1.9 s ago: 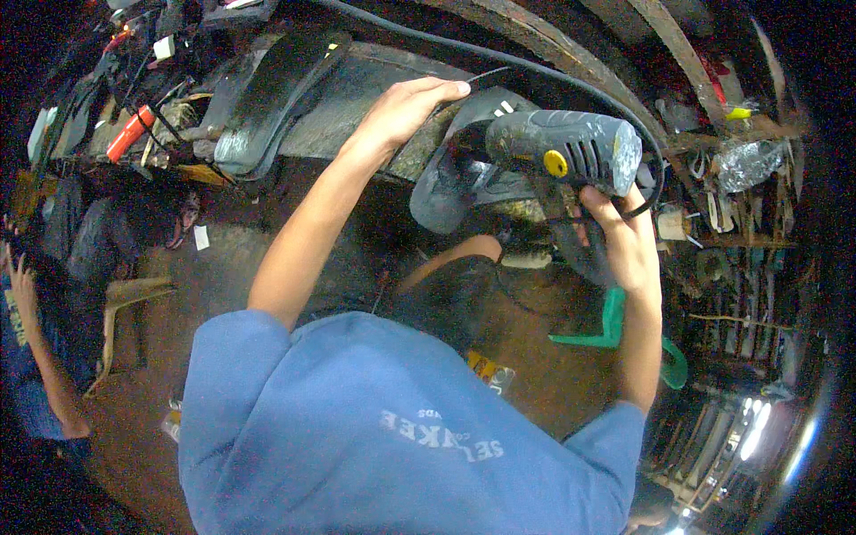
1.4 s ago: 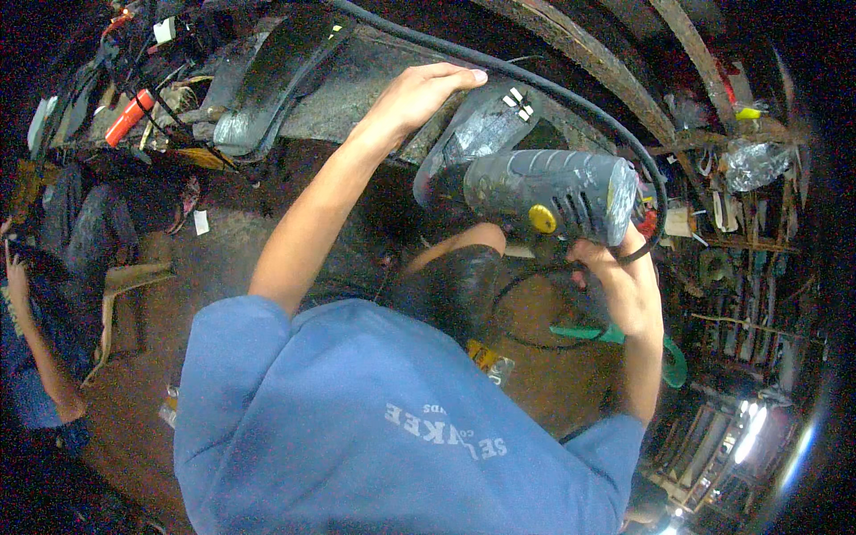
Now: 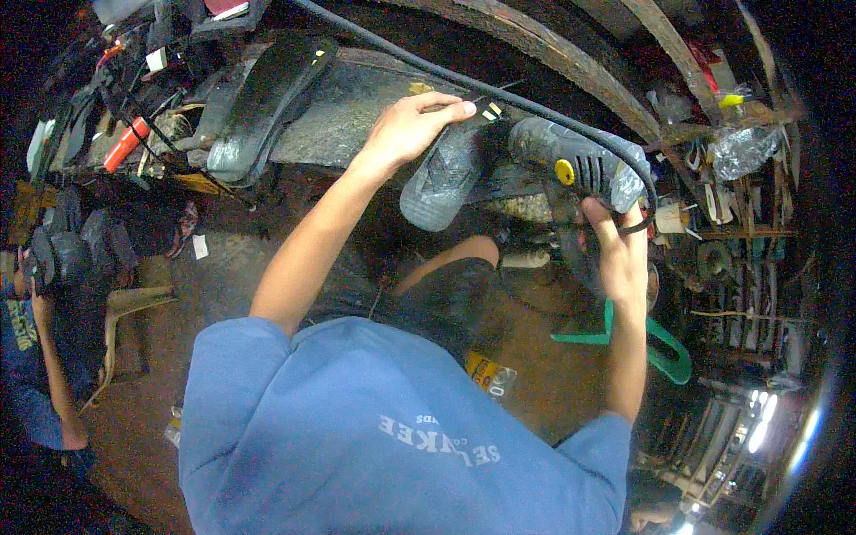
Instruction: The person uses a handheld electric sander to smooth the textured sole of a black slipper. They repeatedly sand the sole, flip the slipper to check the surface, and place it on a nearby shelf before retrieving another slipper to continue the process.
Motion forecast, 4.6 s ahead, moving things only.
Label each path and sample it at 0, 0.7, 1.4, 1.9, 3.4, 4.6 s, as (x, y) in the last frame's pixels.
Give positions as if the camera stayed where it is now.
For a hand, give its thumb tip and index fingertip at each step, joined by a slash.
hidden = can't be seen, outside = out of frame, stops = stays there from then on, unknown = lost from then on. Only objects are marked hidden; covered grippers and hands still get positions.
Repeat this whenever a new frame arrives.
grey heat gun with yellow dial: (575, 160) (634, 221) (618, 211) (617, 191) (565, 151) (567, 187)
black treaded rubber outsole: hidden (474, 132) (323, 112) stops
left hand: (469, 112)/(456, 106) (471, 172)/(460, 132) (346, 149)/(315, 85) (435, 201)/(427, 146) (427, 195)/(422, 151) (399, 178)/(397, 152)
right hand: (587, 205)/(589, 187) (638, 261)/(640, 252) (632, 246)/(628, 244) (627, 214)/(625, 220) (584, 177)/(587, 174) (593, 223)/(590, 220)

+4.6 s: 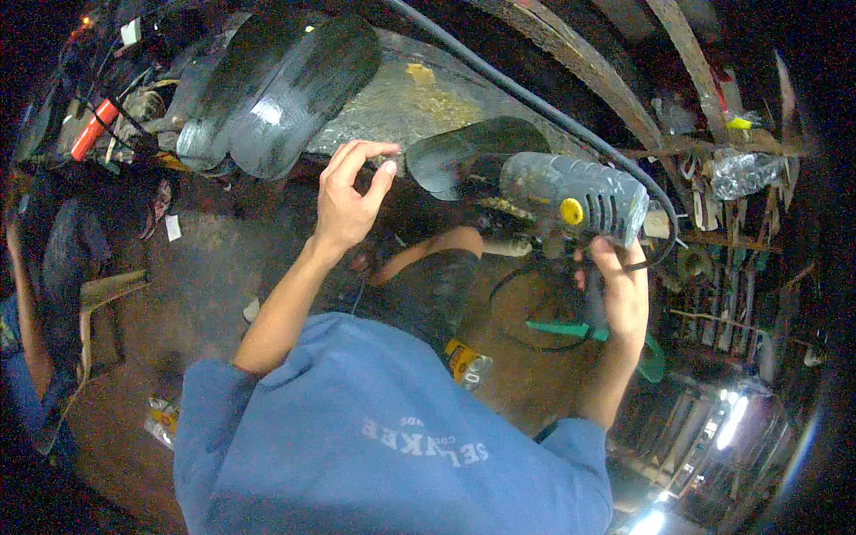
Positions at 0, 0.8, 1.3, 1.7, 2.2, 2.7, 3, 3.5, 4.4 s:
grey heat gun with yellow dial: (571, 195) (598, 186) (612, 228) (619, 218) (619, 200) (610, 181) (597, 181) (574, 194) (594, 217)
black treaded rubber outsole: (473, 155) (498, 152) (500, 120) (514, 105) (428, 130) (390, 146) (388, 147) (389, 153) (410, 155)
left hand: (391, 169)/(390, 141) (482, 183)/(481, 99) (493, 121)/(471, 90) (499, 107)/(481, 96) (414, 110)/(435, 130) (351, 145)/(386, 143) (350, 148)/(384, 144) (359, 149)/(388, 140) (372, 151)/(402, 149)
right hand: (595, 237)/(590, 231) (610, 220)/(610, 216) (620, 266)/(617, 263) (626, 252)/(624, 247) (625, 226)/(622, 227) (617, 207)/(613, 206) (610, 211)/(605, 212) (593, 233)/(588, 226) (607, 253)/(602, 247)

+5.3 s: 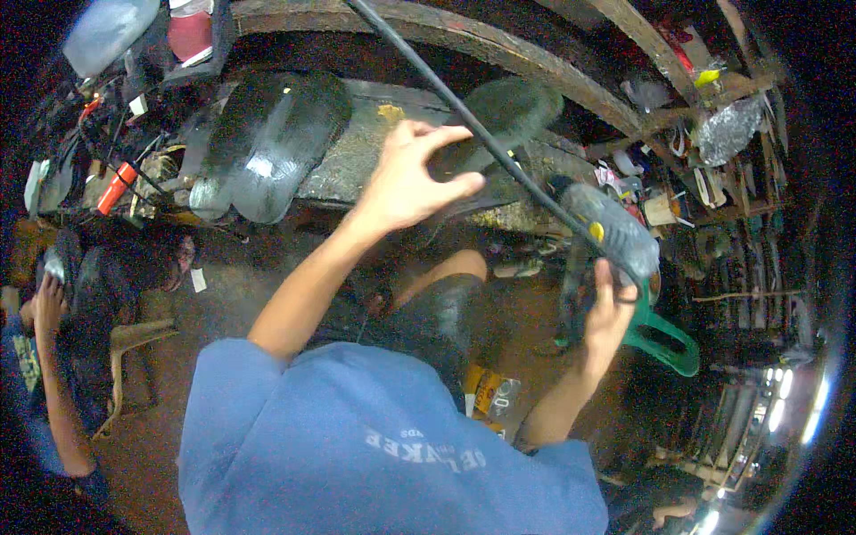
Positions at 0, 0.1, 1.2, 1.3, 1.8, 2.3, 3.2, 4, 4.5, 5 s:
grey heat gun with yellow dial: (605, 227) (609, 236) (545, 241) (543, 244) (553, 232) (560, 226) (554, 228) (545, 231) (549, 221) (531, 207)
black treaded rubber outsole: (492, 127) (497, 132) (293, 133) (296, 130) (286, 145) stops
left hand: (456, 182)/(444, 133) (476, 188)/(472, 141) (288, 174)/(270, 136) (293, 167)/(275, 134) (305, 178)/(270, 133) unknown
right hand: (602, 260)/(604, 252) (607, 272)/(610, 266) (546, 285)/(542, 281) (545, 286)/(544, 279) (546, 276)/(554, 262) (548, 277)/(569, 260) (546, 270)/(562, 256) (531, 274)/(557, 256) (535, 266)/(563, 248) (521, 251)/(550, 232)

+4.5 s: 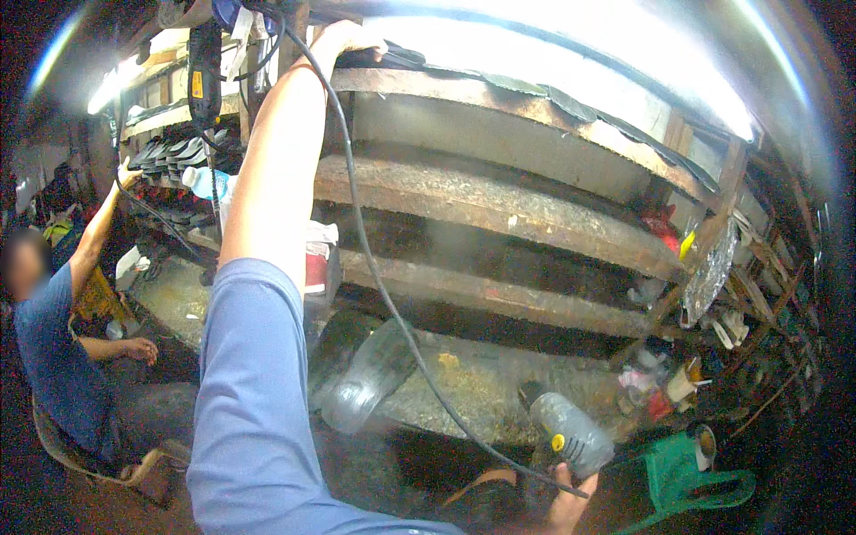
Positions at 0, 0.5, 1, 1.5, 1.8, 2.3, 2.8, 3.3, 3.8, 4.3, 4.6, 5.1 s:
grey heat gun with yellow dial: (568, 431) (553, 422) (567, 435) (560, 439) (557, 439) (560, 446) (659, 408) (616, 408) (568, 400) (575, 376) (570, 366) (542, 371)
black treaded rubber outsole: hidden hidden hidden hidden hidden (349, 58) (410, 299) (467, 407) stops
left hand: (384, 50)/(363, 35) (365, 46)/(347, 26) (386, 49)/(365, 22) (390, 51)/(365, 17) (381, 74)/(358, 33) (383, 89)/(336, 43) (437, 358)/(406, 318) (454, 447)/(488, 400) (409, 426)/(398, 406) (402, 424)/(401, 410) (400, 423)/(404, 409) (395, 420)/(399, 407)
right hand: (556, 466)/(584, 448) (545, 457)/(570, 439) (553, 468)/(582, 454) (546, 472)/(574, 456) (546, 473)/(577, 457) (549, 484)/(586, 462) (671, 448)/(674, 442) (642, 428)/(637, 431) (587, 410)/(591, 418) (589, 385)/(597, 392) (583, 372)/(591, 383) (563, 378)/(569, 387)

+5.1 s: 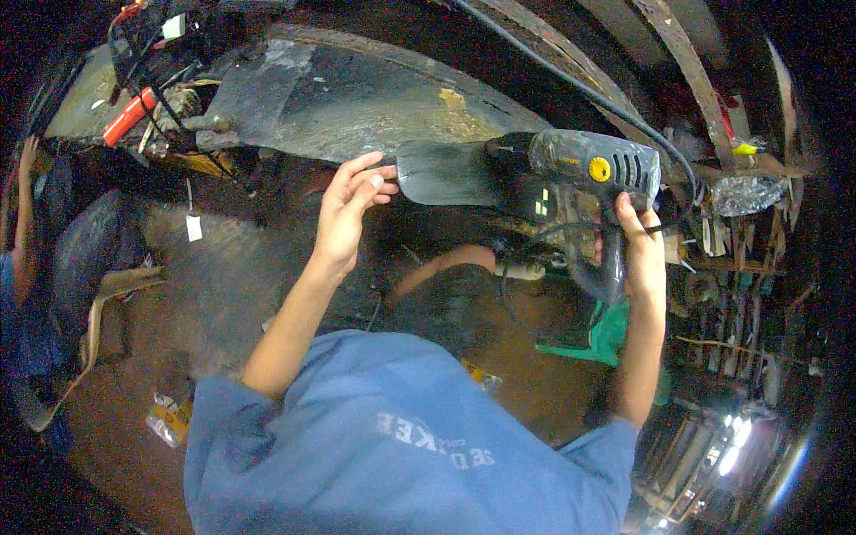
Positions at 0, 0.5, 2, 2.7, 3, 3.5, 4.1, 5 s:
grey heat gun with yellow dial: (593, 163) (554, 156) (611, 191) (626, 241) (627, 222) (609, 187) (558, 173) (620, 225)
black treaded rubber outsole: (465, 174) (465, 174) (465, 174) (430, 108) (356, 159) (343, 190) (349, 196) (351, 153)
left hand: (375, 176)/(380, 155) (361, 172)/(379, 159) (434, 213)/(415, 133) (439, 134)/(416, 74) (336, 172)/(367, 145) (329, 227)/(346, 176) (341, 236)/(344, 180) (350, 198)/(347, 142)
right hand: (621, 188)/(615, 200) (599, 191)/(588, 200) (626, 228)/(625, 210) (642, 267)/(636, 264) (643, 247)/(640, 236) (633, 215)/(627, 213) (589, 216)/(586, 195) (638, 260)/(636, 246)

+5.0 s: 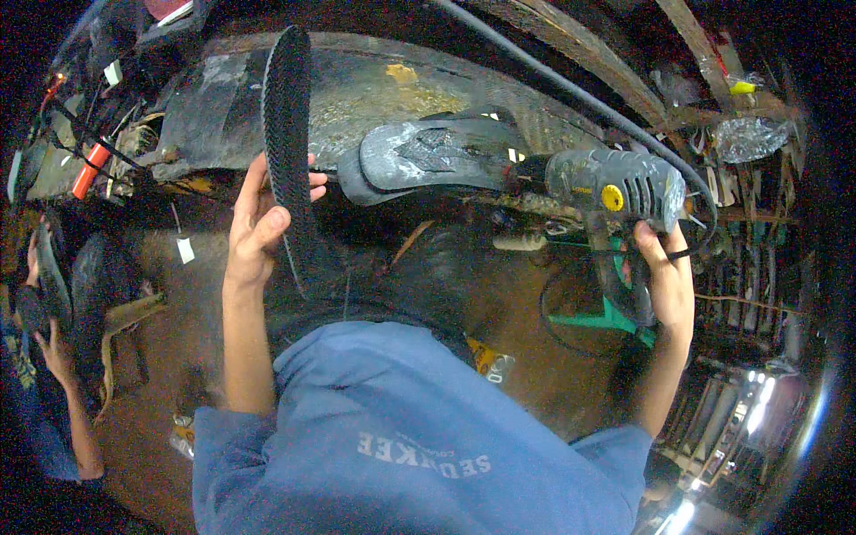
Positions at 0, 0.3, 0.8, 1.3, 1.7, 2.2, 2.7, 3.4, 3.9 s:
grey heat gun with yellow dial: (611, 186) (597, 169) (561, 147) (637, 205) (640, 232) (594, 188) (603, 156) (492, 132) (488, 182)
black treaded rubber outsole: (289, 158) (291, 156) (316, 135) (476, 134) (476, 124) (234, 92) (222, 126) stops
grey glued slipper sole: (439, 155) (439, 155) (439, 155) (439, 155) (491, 146) (262, 75) (252, 102) stops
left hand: (285, 207)/(287, 146) (282, 205)/(287, 142) (297, 168)/(316, 111) (447, 179)/(483, 119) (452, 150)/(467, 72) (250, 116)/(209, 90) (340, 191)/(315, 105) (341, 204)/(322, 171) (293, 195)/(289, 173)
right hand: (636, 225)/(633, 208) (627, 210)/(623, 191) (595, 193)/(587, 171) (662, 241)/(657, 226) (659, 275)/(658, 254) (619, 219)/(615, 212) (626, 184)/(621, 183) (537, 175)/(532, 151) (536, 229)/(527, 190)

